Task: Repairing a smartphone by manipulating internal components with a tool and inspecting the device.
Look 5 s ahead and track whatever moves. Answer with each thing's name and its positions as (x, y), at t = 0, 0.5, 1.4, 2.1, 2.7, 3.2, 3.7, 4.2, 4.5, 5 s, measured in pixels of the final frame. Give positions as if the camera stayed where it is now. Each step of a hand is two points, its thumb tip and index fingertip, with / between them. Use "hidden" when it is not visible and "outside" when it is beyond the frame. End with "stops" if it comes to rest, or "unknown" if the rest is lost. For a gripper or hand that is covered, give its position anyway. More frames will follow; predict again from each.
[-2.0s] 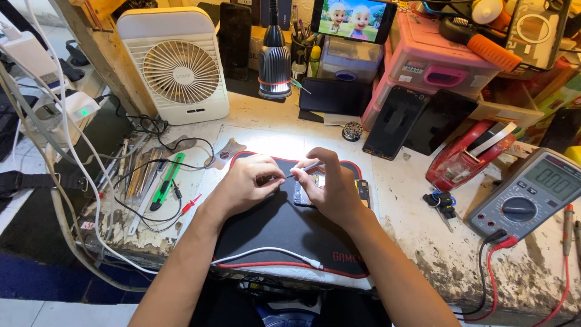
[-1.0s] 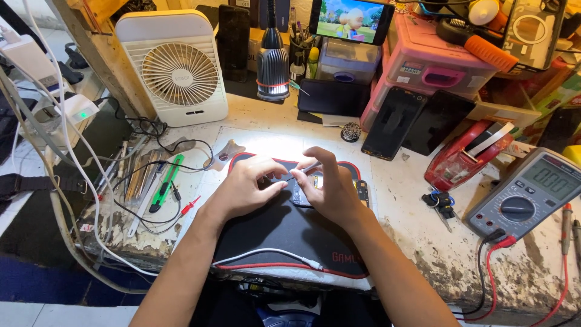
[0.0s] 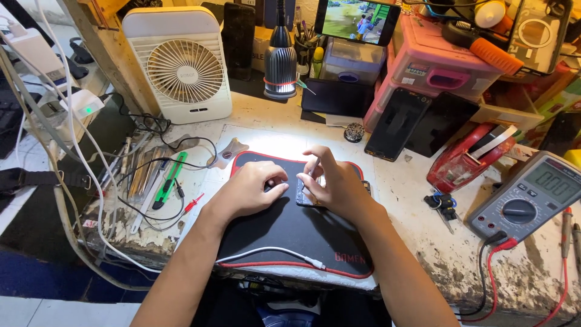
left hand: (284, 187)/(287, 181) (285, 186)/(286, 183) (302, 208)/(304, 169) (300, 208)/(305, 157) stops
right hand: (305, 178)/(303, 154) (294, 185)/(293, 159) (302, 183)/(295, 158) (306, 178)/(304, 152) (301, 182)/(300, 153) (301, 180)/(302, 150) stops

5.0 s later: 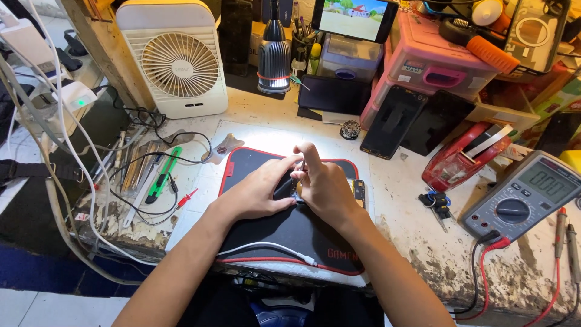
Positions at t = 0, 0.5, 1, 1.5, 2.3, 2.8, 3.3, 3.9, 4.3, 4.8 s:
left hand: (294, 205)/(299, 155) (295, 205)/(300, 156) (296, 204)/(301, 155) (296, 204)/(301, 160) (295, 204)/(294, 186) (295, 204)/(294, 188) (295, 203)/(291, 190) stops

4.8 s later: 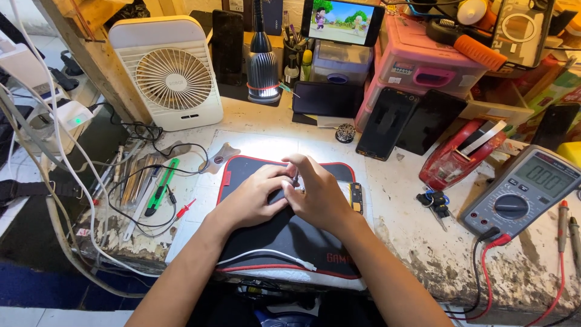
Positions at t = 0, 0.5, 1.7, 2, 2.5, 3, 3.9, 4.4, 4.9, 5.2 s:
silver precision screwdriver: (296, 176) hidden (293, 177) (293, 177) (293, 177) (292, 177) (292, 178) (293, 179) (290, 176) (273, 157)
left hand: (290, 200)/(286, 195) (279, 190)/(293, 186) (291, 188)/(295, 188) (290, 187)/(295, 186) (291, 189)/(294, 188) (291, 188)/(295, 186) (290, 187)/(295, 188) (291, 189)/(294, 189) (289, 187)/(291, 188) (279, 171)/(279, 173)
right hand: (286, 185)/(283, 157) (274, 191)/(271, 164) (304, 176)/(289, 162) (314, 180)/(292, 170) (314, 177)/(292, 167) (327, 176)/(302, 170) (324, 182)/(296, 174) (320, 173)/(298, 167) (322, 179)/(298, 171) (314, 174)/(297, 169)

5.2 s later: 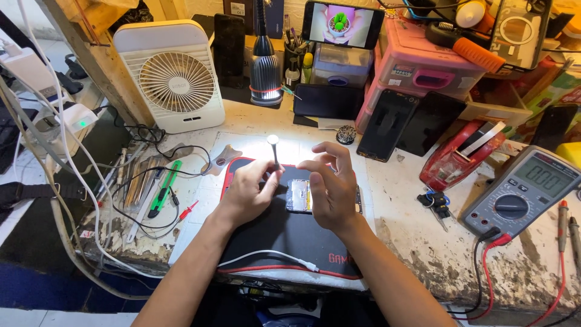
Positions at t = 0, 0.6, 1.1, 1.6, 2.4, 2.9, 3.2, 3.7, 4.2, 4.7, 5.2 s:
silver precision screwdriver: (276, 158) (342, 155) (365, 159) hidden hidden (375, 183) stops
opened smartphone with exposed battery: (322, 198) (322, 198) (322, 198) (322, 198) (325, 167) (324, 143) (326, 131) (314, 149) (311, 156) stops
left hand: (281, 172)/(281, 174) (282, 175)/(279, 181) (284, 179)/(276, 187) (282, 181)/(274, 189) (278, 179)/(277, 179) (293, 125)/(283, 109) (328, 136)/(330, 125) (316, 148)/(322, 141) (314, 151)/(321, 149) stops
right hand: (317, 175)/(299, 170) (342, 152)/(342, 151) (368, 162)/(364, 156) (350, 168)/(345, 155) (316, 171)/(336, 155) (335, 140)/(329, 136) (335, 133)/(332, 127) (355, 130)/(343, 155) (376, 125)/(366, 123) (406, 132)/(452, 106) (395, 128)/(423, 112)

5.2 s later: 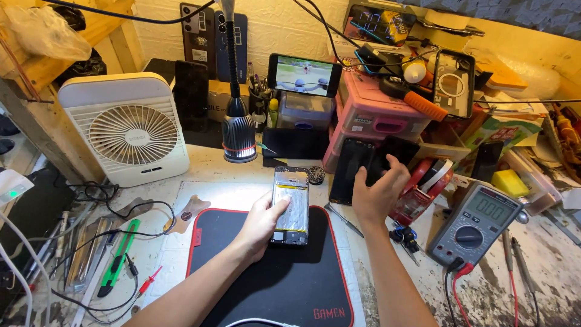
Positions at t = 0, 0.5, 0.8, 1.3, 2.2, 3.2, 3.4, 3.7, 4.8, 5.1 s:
opened smartphone with exposed battery: (290, 206) (285, 196) (282, 193) (284, 192) (284, 181) (286, 182) (285, 182) (283, 182) (286, 195) (284, 193)
black phone back cover: (350, 171) (346, 173) (341, 174) (311, 190) (293, 182) (292, 182) (291, 182) (287, 181) (288, 195) (286, 193)
left hand: (288, 197)/(292, 194) (288, 196)/(288, 187) (280, 187)/(288, 182) (272, 186)/(282, 176) (292, 192)/(275, 164) (302, 192)/(292, 180) (300, 193)/(290, 180) (296, 194)/(288, 181) (291, 188)/(281, 186) (292, 188)/(282, 185)
right hand: (363, 171)/(387, 157) (356, 174)/(361, 171) (356, 169)/(353, 168) (320, 190)/(319, 182) (295, 205)/(297, 179) (290, 210)/(293, 176) (290, 210)/(291, 175) (291, 210)/(289, 178) (288, 212)/(284, 180) (286, 212)/(286, 181)

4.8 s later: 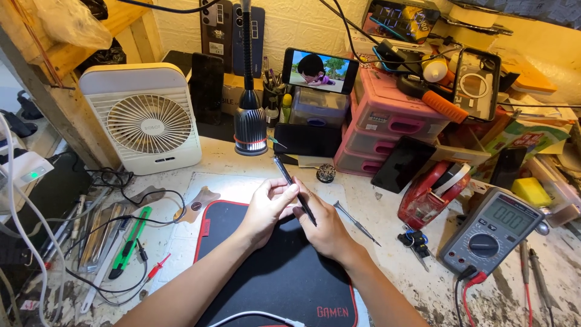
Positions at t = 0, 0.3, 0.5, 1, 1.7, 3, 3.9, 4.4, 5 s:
opened smartphone with exposed battery: (295, 191) (294, 189) (294, 187) (288, 194) (284, 185) (287, 184) (296, 204) (296, 247) (298, 241)
black phone back cover: (297, 191) (295, 189) (295, 187) (289, 193) (284, 183) (287, 182) (296, 203) (296, 247) (298, 241)
left hand: (301, 185)/(290, 182) (302, 184)/(292, 181) (304, 184)/(296, 181) (281, 181)/(289, 200) (267, 176)/(285, 185) (267, 173)/(286, 181) (283, 182)/(294, 189) (311, 222)/(301, 242) (312, 214)/(301, 234)
right hand: (296, 208)/(294, 176) (295, 209)/(296, 177) (296, 209)/(296, 179) (288, 222)/(290, 187) (313, 187)/(312, 209) (309, 190)/(314, 222) (321, 187)/(313, 211) (315, 203)/(326, 223) (311, 194)/(319, 219)

